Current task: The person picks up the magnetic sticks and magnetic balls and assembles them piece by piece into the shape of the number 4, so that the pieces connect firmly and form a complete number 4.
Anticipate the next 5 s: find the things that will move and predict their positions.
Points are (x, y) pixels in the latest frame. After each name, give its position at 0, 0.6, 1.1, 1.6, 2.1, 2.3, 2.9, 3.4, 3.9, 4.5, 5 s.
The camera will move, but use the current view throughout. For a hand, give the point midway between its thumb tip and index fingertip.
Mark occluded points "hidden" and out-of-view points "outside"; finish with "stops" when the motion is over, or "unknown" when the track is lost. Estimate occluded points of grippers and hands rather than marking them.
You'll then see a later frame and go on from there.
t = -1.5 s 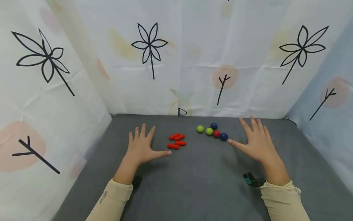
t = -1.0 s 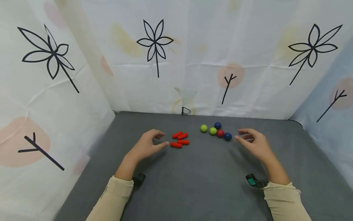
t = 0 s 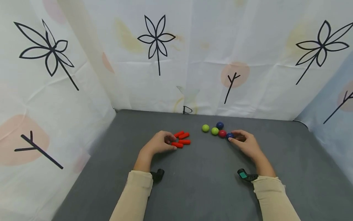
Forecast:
red magnetic stick: (177, 145) (177, 145) (176, 145) (179, 144) (184, 144) (187, 145) (192, 146) (194, 149) (197, 153) (193, 162) (193, 163)
blue magnetic ball: (230, 136) (230, 137) (232, 139) (231, 139) (223, 141) (219, 142) (209, 146) (205, 149) (203, 150) (200, 152) (198, 152)
left hand: (176, 145) (174, 148) (174, 148) (175, 146) (181, 147) (184, 148) (189, 149) (192, 152) (195, 155) stops
right hand: (231, 135) (231, 137) (233, 138) (231, 139) (223, 141) (219, 142) (209, 147) (204, 150) (203, 151) (200, 153) (199, 152)

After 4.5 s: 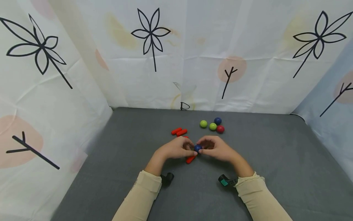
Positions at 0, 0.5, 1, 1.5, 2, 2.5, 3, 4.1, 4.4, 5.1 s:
red magnetic ball: (220, 129) (220, 129) (220, 129) (220, 129) (221, 131) (221, 137) (215, 147) (200, 164) (198, 168) (195, 169)
right hand: (198, 149) (197, 149) (223, 128) (221, 129) (222, 131) (221, 136) (214, 148) (199, 165) (197, 169) (195, 169)

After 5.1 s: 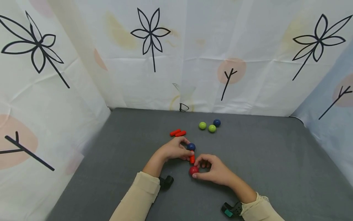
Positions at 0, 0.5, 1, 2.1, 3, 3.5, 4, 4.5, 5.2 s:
left hand: (192, 151) (192, 151) (192, 151) (192, 150) (179, 138) (176, 140) (177, 142) stops

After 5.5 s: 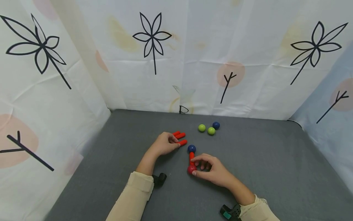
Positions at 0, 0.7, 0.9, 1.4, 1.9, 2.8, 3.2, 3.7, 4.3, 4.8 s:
red magnetic stick: (183, 143) (187, 141) (191, 142) (196, 146) (198, 148) (201, 155) (201, 155) (202, 156) (203, 158) (204, 163)
left hand: (178, 145) (183, 143) (186, 144) (191, 149) (193, 150) (191, 149) (193, 151) (190, 151) stops
right hand: (192, 167) (199, 160) (201, 157) (205, 154) (206, 153) (204, 154) (203, 156) (204, 158) (205, 160) (207, 164)

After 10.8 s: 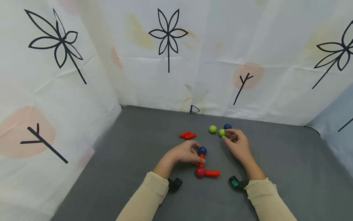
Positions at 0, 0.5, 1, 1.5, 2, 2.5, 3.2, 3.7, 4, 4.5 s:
lime green magnetic ball: (222, 133) (224, 135) (224, 137) (224, 139) (225, 163) (224, 170) (223, 174) stops
right hand: (224, 135) (226, 136) (223, 136) (225, 139) (224, 161) (223, 169) stops

